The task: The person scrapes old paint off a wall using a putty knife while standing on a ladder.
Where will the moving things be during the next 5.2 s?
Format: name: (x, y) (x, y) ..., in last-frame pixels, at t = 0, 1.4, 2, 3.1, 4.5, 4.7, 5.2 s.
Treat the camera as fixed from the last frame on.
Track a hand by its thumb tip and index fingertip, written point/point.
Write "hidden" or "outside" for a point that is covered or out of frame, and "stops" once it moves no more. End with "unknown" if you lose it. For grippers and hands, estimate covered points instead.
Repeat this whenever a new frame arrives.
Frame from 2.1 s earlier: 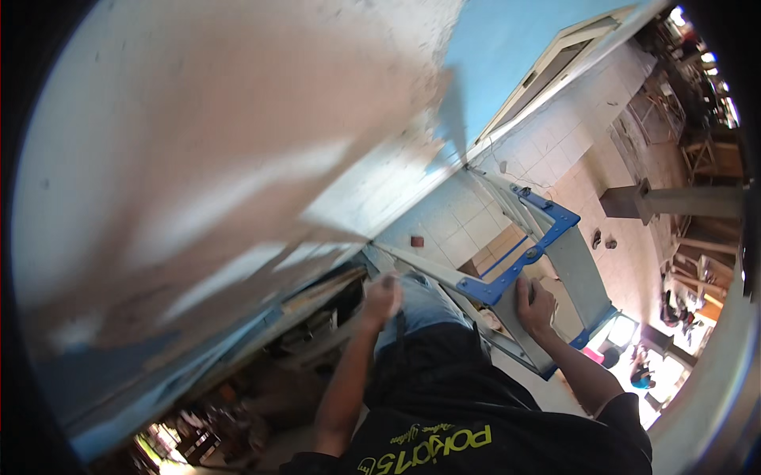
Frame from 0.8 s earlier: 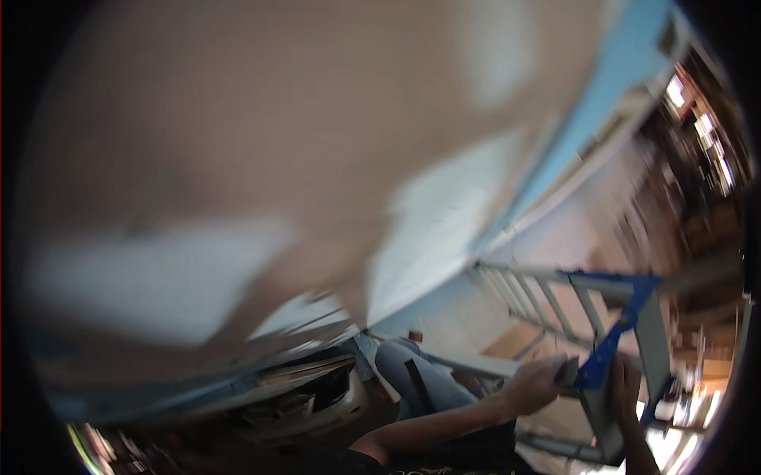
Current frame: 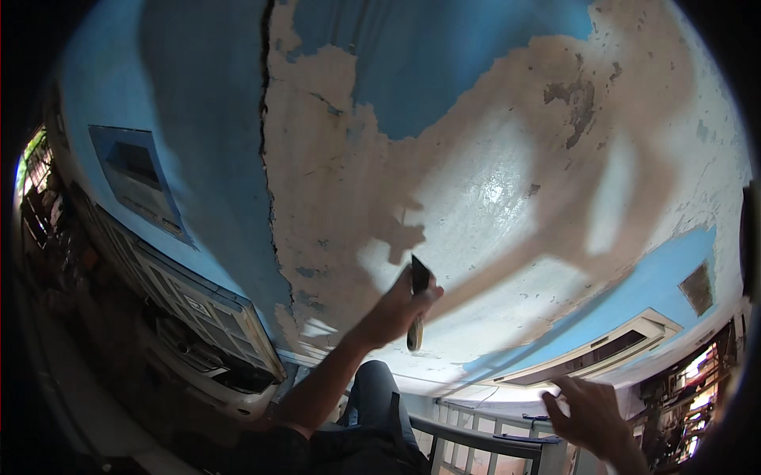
dark metal putty knife: (417, 297) (403, 205) (396, 205) (382, 200) (367, 189) (372, 190) (380, 196)
left hand: (439, 294)/(431, 287) (406, 157)/(419, 185) (400, 161)/(410, 188) (397, 157)/(397, 187) (382, 147)/(383, 180) (390, 150)/(389, 181) (396, 152)/(391, 181)
right hand: (546, 401)/(554, 387) (410, 218)/(396, 202) (398, 219)/(393, 193) (386, 216)/(378, 192) (372, 211)/(361, 188) (375, 209)/(361, 190) (383, 213)/(363, 204)

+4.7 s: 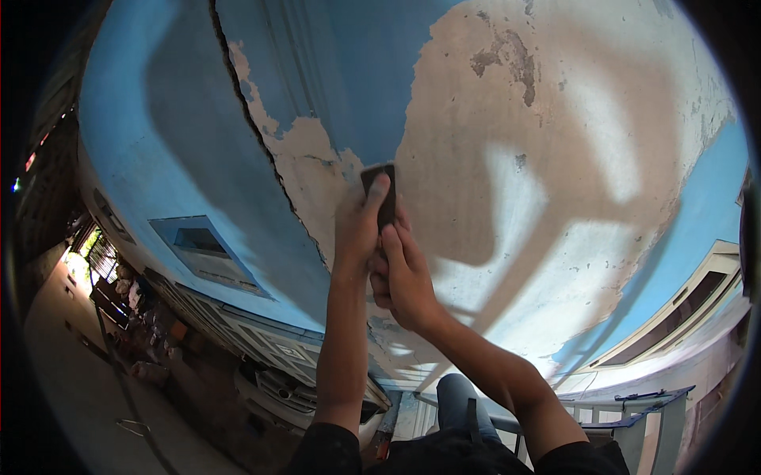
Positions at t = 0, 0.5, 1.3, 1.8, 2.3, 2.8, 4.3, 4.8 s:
dark metal putty knife: (384, 215) (391, 218) (392, 212) (397, 219) (398, 199) (398, 218) stops
left hand: (385, 178)/(397, 203) (390, 177)/(399, 202) (385, 168)/(399, 195) (391, 171)/(406, 198) (392, 160)/(407, 185) (392, 174)/(407, 201) (378, 168)/(401, 187) (379, 180)/(408, 201)
right hand: (389, 230)/(378, 217) (397, 231)/(381, 228) (395, 225)/(380, 219) (399, 229)/(384, 220) (401, 216)/(397, 195) (402, 231)/(392, 215) (410, 229)/(394, 207) (411, 227)/(396, 206)

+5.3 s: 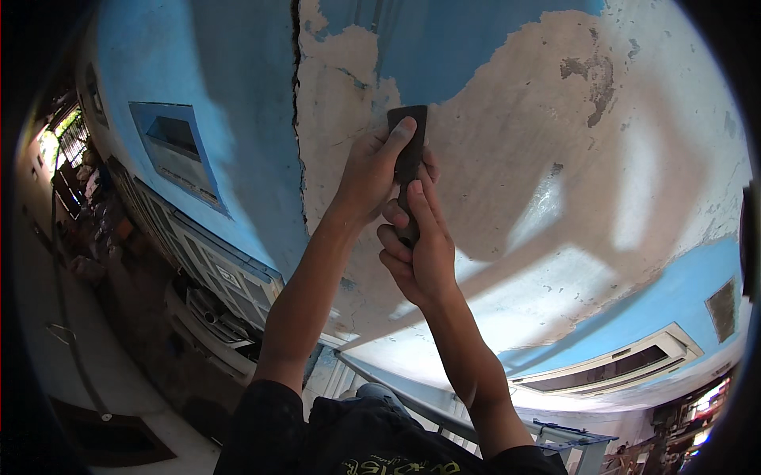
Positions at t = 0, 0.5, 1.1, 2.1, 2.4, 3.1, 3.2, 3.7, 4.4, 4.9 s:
left hand: (408, 118)/(426, 150) (413, 118)/(424, 144) (412, 115)/(424, 143) (414, 117)/(423, 144) (410, 118)/(423, 146) (411, 118)/(420, 147) (406, 112)/(418, 143) (407, 109)/(417, 136) (405, 108)/(415, 140) (408, 105)/(419, 135)
right hand: (421, 186)/(407, 161) (420, 184)/(406, 157) (413, 182)/(408, 153) (415, 184)/(401, 162) (411, 184)/(405, 157) (407, 181)/(410, 156) (402, 178)/(406, 152) stops

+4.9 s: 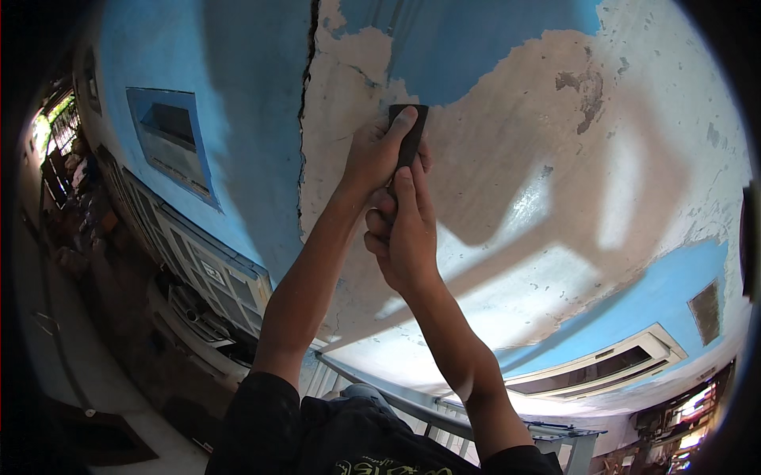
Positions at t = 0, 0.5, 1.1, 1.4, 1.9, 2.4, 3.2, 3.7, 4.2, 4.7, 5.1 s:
dark metal putty knife: (404, 159) (413, 160) (409, 150) (415, 158) (410, 153) (394, 166) (409, 146) (428, 160) (429, 162) (434, 155) (440, 171)
left hand: (415, 108)/(421, 137) (422, 112)/(428, 141) (414, 119)/(430, 143) (424, 123)/(434, 149) (415, 115)/(423, 139) (395, 127)/(409, 152) (413, 112)/(424, 139) (429, 117)/(442, 140) (431, 120)/(444, 145) (438, 113)/(449, 142) (442, 126)/(452, 153)
right hand: (404, 175)/(402, 150) (412, 176)/(409, 152) (421, 163)/(421, 141) (419, 169)/(415, 148) (412, 164)/(417, 140) (395, 175)/(401, 152) (415, 160)/(416, 137) (434, 169)/(432, 145) (435, 176)/(438, 149) (439, 174)/(443, 150) (441, 182)/(447, 154)

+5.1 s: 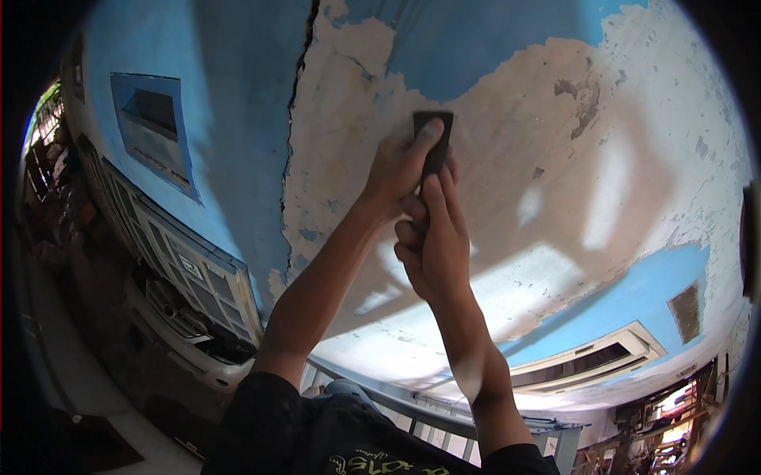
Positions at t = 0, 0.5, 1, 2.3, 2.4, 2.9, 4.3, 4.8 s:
dark metal putty knife: (430, 167) (427, 156) (434, 160) (428, 181) (430, 154) (427, 170) (401, 159) (405, 160)
left hand: (435, 122)/(443, 149) (437, 107)/(443, 139) (446, 110)/(448, 141) (440, 126)/(442, 153) (441, 111)/(443, 140) (433, 119)/(438, 147) (411, 109)/(416, 140) (416, 105)/(419, 138)
right hand: (433, 178)/(437, 150) (431, 172)/(434, 146) (440, 172)/(437, 149) (432, 184)/(432, 157) (434, 173)/(431, 146) (431, 178)/(431, 150) (402, 174)/(405, 147) (404, 174)/(410, 148)

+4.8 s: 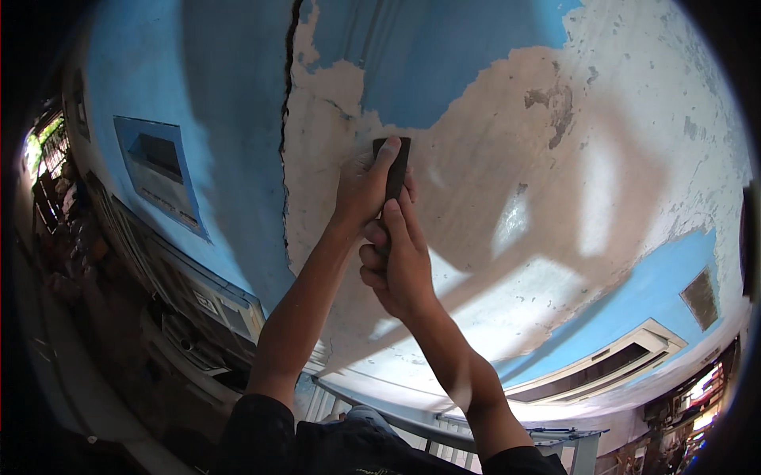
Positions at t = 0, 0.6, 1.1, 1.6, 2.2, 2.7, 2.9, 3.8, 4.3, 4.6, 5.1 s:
dark metal putty knife: (391, 191) (406, 189) (435, 256) (457, 205) (421, 198) (429, 183) (426, 186) (426, 184) (435, 186) (434, 181) (431, 182)
left hand: (395, 136)/(404, 167) (362, 258)/(365, 271) (292, 371)/(292, 373) (319, 320)/(321, 322) (416, 160)/(432, 177) (428, 141)/(439, 165) (429, 143)/(438, 167) (426, 136)/(433, 161) (432, 133)/(439, 160) stops
right hand: (389, 206)/(396, 178) (411, 207)/(408, 186) (439, 269)/(437, 250) (450, 224)/(451, 196) (425, 217)/(438, 186) (436, 203)/(444, 167) (433, 203)/(442, 167) (428, 202)/(441, 167) (435, 200)/(445, 165) (436, 196)/(446, 160) (430, 199)/(442, 163)

